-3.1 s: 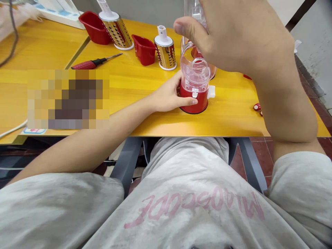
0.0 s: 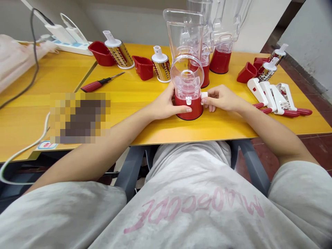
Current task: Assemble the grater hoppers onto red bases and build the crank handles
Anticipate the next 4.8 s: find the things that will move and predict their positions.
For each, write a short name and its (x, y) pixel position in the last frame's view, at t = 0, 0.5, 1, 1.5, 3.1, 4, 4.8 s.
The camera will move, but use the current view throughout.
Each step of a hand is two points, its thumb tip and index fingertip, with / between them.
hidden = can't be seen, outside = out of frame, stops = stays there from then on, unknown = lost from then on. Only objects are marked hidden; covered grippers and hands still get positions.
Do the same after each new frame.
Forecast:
clear grater hopper on red base: (187, 73) (187, 74) (188, 74) (189, 73) (191, 73) (202, 75) (235, 57)
left hand: (191, 114)/(189, 84) (192, 115)/(189, 82) (183, 122)/(194, 90) (188, 118)/(191, 86) (194, 122)/(197, 88) (193, 124)/(197, 89) (193, 115)/(194, 95)
right hand: (197, 104)/(204, 106) (199, 108)/(201, 99) (205, 104)/(203, 96) (206, 101)/(201, 93) (205, 98)/(200, 82) (199, 113)/(196, 84) (223, 87)/(232, 64)

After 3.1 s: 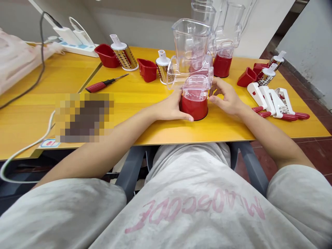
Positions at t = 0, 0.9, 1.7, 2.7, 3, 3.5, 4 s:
clear grater hopper on red base: (193, 76) (204, 78) (236, 63) (231, 56) stops
left hand: (195, 124)/(198, 91) (194, 125)/(198, 92) (194, 117)/(195, 98) (194, 116)/(193, 102) (194, 116)/(194, 104) (195, 116)/(194, 106) (194, 116)/(194, 108)
right hand: (206, 100)/(201, 85) (200, 115)/(197, 87) (224, 90)/(232, 68) (227, 83)/(232, 70) (275, 86)/(276, 87) (273, 98)/(273, 98) (253, 98)/(257, 98)

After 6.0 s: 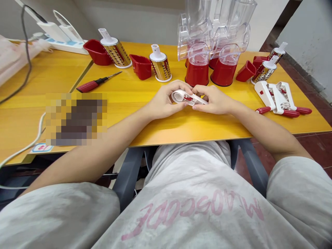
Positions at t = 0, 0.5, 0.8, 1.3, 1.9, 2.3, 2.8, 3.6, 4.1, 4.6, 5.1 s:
white crank handle with red grip: (189, 98) (188, 98) (187, 97) (181, 89) (180, 91) (178, 92) (185, 90) (183, 94) stops
left hand: (194, 106)/(190, 96) (192, 101)/(188, 95) (191, 98)/(188, 93) (188, 89)/(183, 86) (192, 91)/(187, 87) (191, 89)/(185, 86) (182, 82)/(181, 85) (169, 92)/(188, 92) (174, 87)/(190, 89) (172, 92)/(189, 92) (177, 95)/(189, 86)
right hand: (192, 109)/(191, 100) (192, 108)/(190, 101) (191, 106)/(189, 97) (188, 93)/(185, 89) (188, 92)/(189, 95) (189, 90)/(187, 95) (195, 101)/(191, 83) (194, 101)/(194, 86) (196, 104)/(197, 87) (196, 106)/(195, 87) (197, 104)/(195, 84)

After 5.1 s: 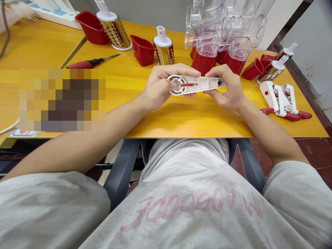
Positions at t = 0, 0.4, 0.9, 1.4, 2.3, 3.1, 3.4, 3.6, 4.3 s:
white crank handle with red grip: (195, 84) (193, 84) (191, 91) (191, 91) (190, 90) (196, 90) stops
left hand: (184, 86)/(197, 78) (191, 84)/(197, 79) (192, 96)/(198, 84) (197, 93)/(198, 87) (192, 90)/(193, 90) (189, 97)/(195, 86) (194, 97)/(194, 85) (195, 97)/(194, 86) (196, 94)/(191, 86)
right hand: (202, 98)/(201, 77) (199, 98)/(195, 78) (193, 91)/(187, 90) (196, 91)/(191, 89) (194, 91)/(189, 90) (199, 101)/(195, 85) (199, 101)/(194, 87) (199, 101)/(193, 87) (198, 103)/(191, 88)

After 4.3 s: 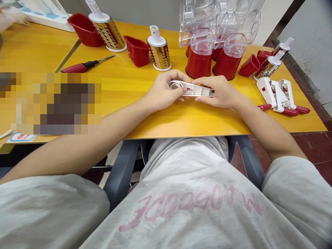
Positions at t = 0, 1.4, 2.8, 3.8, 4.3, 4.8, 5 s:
white crank handle with red grip: (192, 90) (193, 94) (193, 94) (197, 101) (198, 103) (195, 103) (195, 92)
left hand: (192, 93)/(187, 85) (193, 100)/(191, 84) (194, 100)/(190, 84) (193, 97)/(192, 92) (193, 100)/(194, 88) (187, 106)/(190, 96) (193, 96)/(190, 83)
right hand: (195, 102)/(188, 87) (198, 101)/(191, 93) (197, 104)/(189, 87) (241, 45)/(225, 54) (261, 31)/(246, 47) outside/(324, 62) (290, 101)/(290, 99)

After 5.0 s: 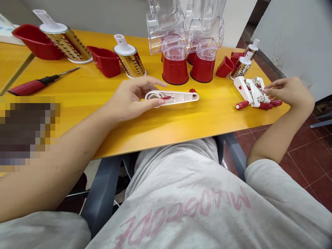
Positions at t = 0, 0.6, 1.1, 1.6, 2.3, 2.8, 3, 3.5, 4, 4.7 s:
white crank handle with red grip: (173, 98) (166, 85) (167, 88) (162, 85) (160, 85) (163, 87) (169, 94) stops
white crank cover plate: (255, 92) (254, 91) (257, 89) (214, 87) (181, 107) (173, 78) (171, 87) stops
left hand: (170, 102)/(167, 89) (160, 72)/(156, 79) (161, 85)/(155, 83) (152, 91)/(155, 81) (144, 64)/(152, 81) (146, 73)/(158, 83) (152, 75)/(160, 87) (157, 65)/(167, 86) (160, 73)/(167, 87) (163, 82)/(168, 89)
right hand: (265, 95)/(265, 94) (259, 98)/(259, 97) (264, 88)/(263, 88) (220, 90)/(223, 91) (190, 105)/(187, 108) (182, 89)/(169, 79) (183, 91)/(167, 80) (178, 93)/(166, 85) (178, 92)/(168, 82) (176, 90)/(169, 84)

